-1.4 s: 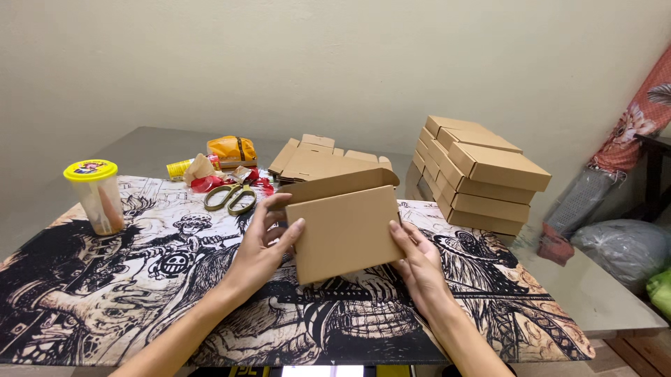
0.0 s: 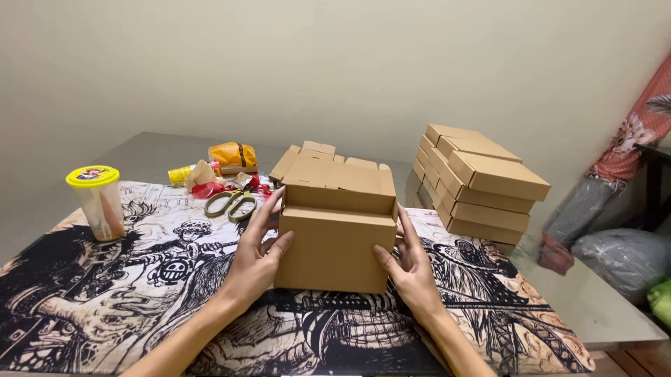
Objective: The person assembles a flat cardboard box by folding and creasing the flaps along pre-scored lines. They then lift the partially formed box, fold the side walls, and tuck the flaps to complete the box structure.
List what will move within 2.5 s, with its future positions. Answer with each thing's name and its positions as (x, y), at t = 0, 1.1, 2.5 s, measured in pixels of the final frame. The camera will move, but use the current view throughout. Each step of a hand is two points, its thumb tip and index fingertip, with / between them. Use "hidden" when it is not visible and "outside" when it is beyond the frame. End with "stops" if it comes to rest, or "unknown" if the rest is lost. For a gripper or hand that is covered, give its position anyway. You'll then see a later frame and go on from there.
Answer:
brown cardboard mailer box: (335, 241) (386, 244) (504, 256)
left hand: (292, 233)/(282, 186) (336, 278)/(333, 220) (332, 278)/(331, 229)
right hand: (376, 247)/(401, 202) (438, 228)/(434, 220) (538, 281)/(552, 267)

